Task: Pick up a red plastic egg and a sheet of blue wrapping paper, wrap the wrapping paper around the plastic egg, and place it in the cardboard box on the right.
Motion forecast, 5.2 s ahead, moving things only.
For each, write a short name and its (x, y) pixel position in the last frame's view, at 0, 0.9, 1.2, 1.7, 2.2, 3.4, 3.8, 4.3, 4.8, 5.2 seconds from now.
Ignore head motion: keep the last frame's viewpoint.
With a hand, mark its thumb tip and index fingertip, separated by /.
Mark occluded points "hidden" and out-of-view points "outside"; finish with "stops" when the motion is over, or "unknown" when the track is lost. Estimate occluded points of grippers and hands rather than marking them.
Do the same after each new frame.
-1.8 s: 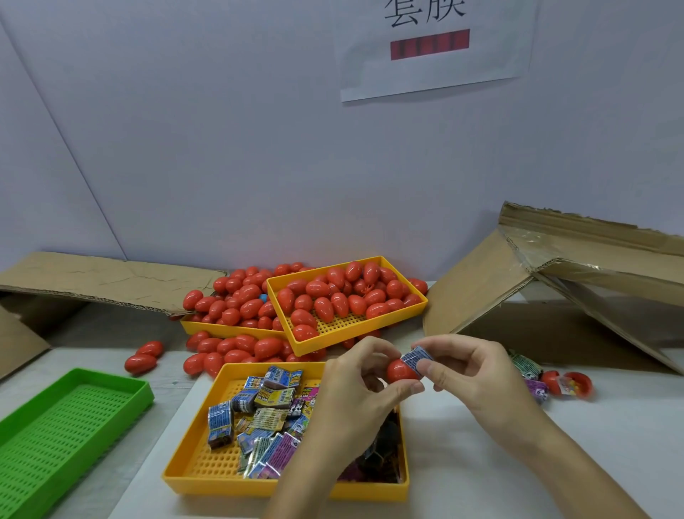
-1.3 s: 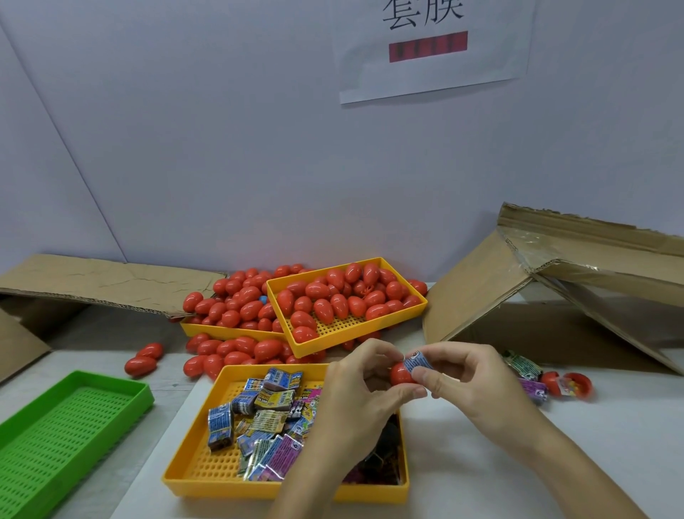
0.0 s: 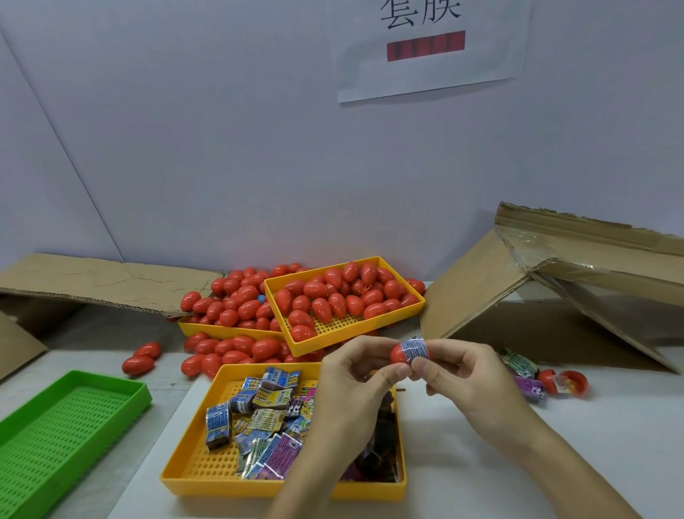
left hand: (409, 365)/(404, 346) (395, 344)/(413, 352) (402, 346)/(422, 354) (405, 346)/(424, 365) (400, 344)/(421, 366) (407, 346)/(426, 357) (401, 344)/(420, 372) (402, 353)/(410, 357) (401, 352)/(415, 363) (407, 353)/(414, 346)
right hand: (416, 363)/(401, 345) (392, 379)/(400, 333) (390, 384)/(393, 339) (397, 385)/(388, 346) (398, 373)/(408, 336) (391, 380)/(398, 332) (397, 375)/(394, 347) (412, 377)/(405, 339) (404, 382)/(400, 345) (404, 382)/(404, 343)

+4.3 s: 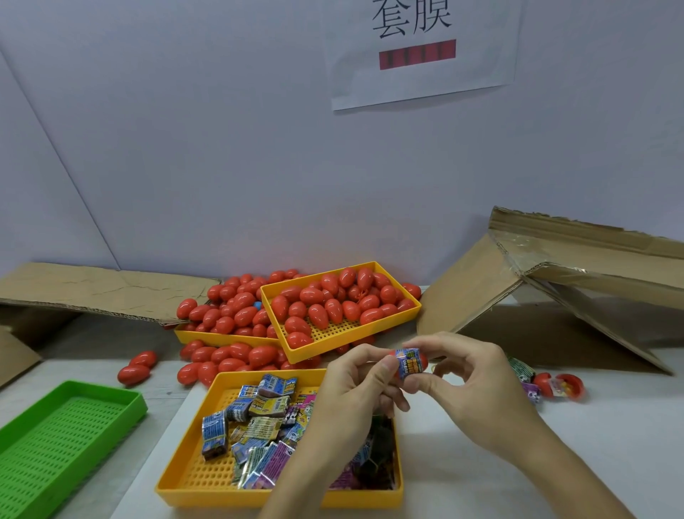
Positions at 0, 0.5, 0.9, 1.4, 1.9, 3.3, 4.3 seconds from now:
red plastic egg: (408, 363) (410, 370) (407, 367) (405, 366) (393, 352) (358, 375) (353, 383)
blue printed wrapper sleeve: (408, 362) (411, 368) (411, 367) (411, 365) (409, 349) (401, 361) (398, 385)
left hand: (397, 359)/(405, 363) (396, 358)/(411, 369) (402, 359)/(410, 352) (400, 362)/(403, 356) (393, 349)/(394, 340) (390, 354)/(385, 369) (394, 380)/(391, 383)
right hand: (407, 383)/(400, 345) (399, 388)/(395, 351) (399, 389)/(399, 349) (409, 384)/(407, 353) (413, 374)/(409, 328) (410, 358)/(408, 344) (415, 363)/(401, 386)

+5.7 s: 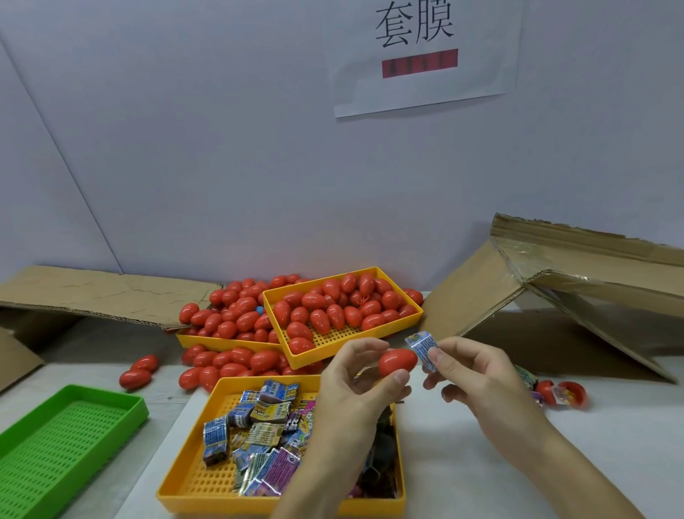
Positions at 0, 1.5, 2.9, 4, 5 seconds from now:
red plastic egg: (398, 362) (407, 364) (382, 380) (356, 386) (400, 368)
blue printed wrapper sleeve: (423, 351) (430, 353) (431, 358) (408, 372) (416, 360)
left hand: (414, 375)/(395, 347) (422, 376)/(403, 349) (386, 385)/(392, 373) (388, 360)/(395, 366) (414, 378)/(395, 353)
right hand: (434, 351)/(414, 354) (428, 351)/(422, 350) (429, 356)/(417, 363) (420, 364)/(403, 367) (427, 360)/(418, 349)

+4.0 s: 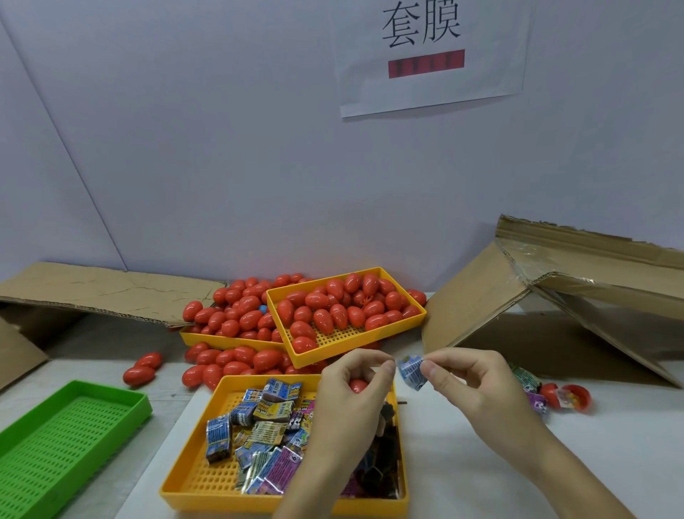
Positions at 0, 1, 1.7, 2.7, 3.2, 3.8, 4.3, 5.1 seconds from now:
red plastic egg: (359, 386) (404, 368) (408, 371) (399, 358) (403, 359) (413, 360) (412, 359) (411, 374)
blue printed wrapper sleeve: (413, 372) (420, 361) (422, 362) (413, 352) (414, 356) (419, 360) (414, 359) (412, 369)
left hand: (391, 360)/(399, 366) (418, 379)/(399, 353) (420, 380)/(405, 350) (412, 371)/(397, 338) (406, 367)/(402, 347) (411, 365)/(411, 345) (403, 362)/(409, 351) (410, 358)/(432, 367)
right hand: (424, 365)/(407, 368) (432, 361)/(423, 349) (436, 362)/(425, 353) (415, 368)/(415, 332) (415, 373)/(411, 337) (421, 375)/(413, 342) (409, 377)/(418, 341) (405, 394)/(406, 354)

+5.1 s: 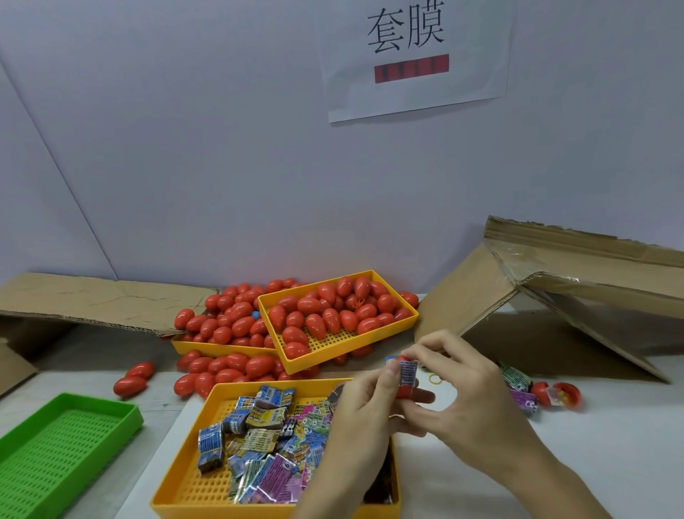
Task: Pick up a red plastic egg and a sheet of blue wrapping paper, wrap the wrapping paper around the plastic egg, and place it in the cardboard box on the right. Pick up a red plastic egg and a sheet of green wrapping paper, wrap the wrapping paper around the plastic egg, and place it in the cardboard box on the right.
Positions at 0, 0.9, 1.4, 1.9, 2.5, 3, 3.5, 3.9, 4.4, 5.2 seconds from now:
red plastic egg: (402, 378) (399, 375) (398, 373) (398, 374) (397, 375) (400, 364) (380, 341) (528, 250) hidden hidden
blue printed wrapper sleeve: (403, 372) (400, 367) (398, 368) (398, 374) (397, 375) (401, 364) (381, 345) (537, 247) hidden hidden
left hand: (400, 361)/(423, 369) (388, 354)/(432, 391) (385, 358)/(421, 390) (418, 373)/(424, 392) (399, 358)/(420, 374) (398, 365)/(402, 363) (389, 340)/(383, 339) (544, 219)/(517, 240) (339, 309)/(342, 341) (325, 320)/(320, 304)
right hand: (395, 398)/(396, 358) (388, 396)/(395, 358) (390, 397)/(395, 353) (399, 392)/(395, 361) (389, 397)/(392, 351) (402, 383)/(388, 341) (409, 365)/(415, 326) (422, 368)/(432, 343) (420, 386)/(406, 377) (418, 390)/(400, 385)

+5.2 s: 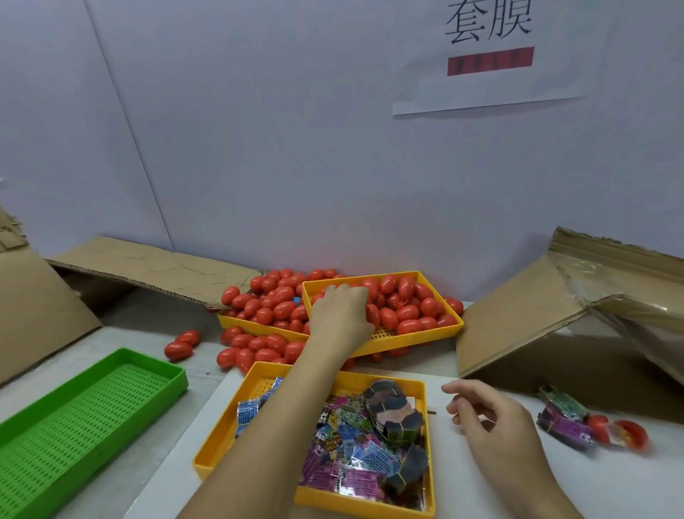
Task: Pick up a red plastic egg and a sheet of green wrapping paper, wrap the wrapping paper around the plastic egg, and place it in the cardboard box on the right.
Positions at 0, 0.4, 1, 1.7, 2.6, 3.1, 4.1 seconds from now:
red plastic egg: hidden (358, 305) (313, 351) (403, 392) (415, 392) (414, 395) (412, 400)
green printed wrapper sleeve: hidden hidden hidden (449, 389) (439, 387) (450, 396) (454, 421)
left hand: (367, 314)/(363, 298) (379, 297)/(368, 292) (315, 340)/(329, 336) (455, 382)/(444, 392) (469, 397)/(445, 400) (474, 402)/(462, 386) (455, 405)/(458, 403)
right hand: (458, 401)/(441, 393) (451, 399)/(438, 389) (326, 402)/(337, 399) (452, 367)/(437, 366) (453, 382)/(447, 384) (451, 381)/(441, 377) (452, 434)/(447, 355)

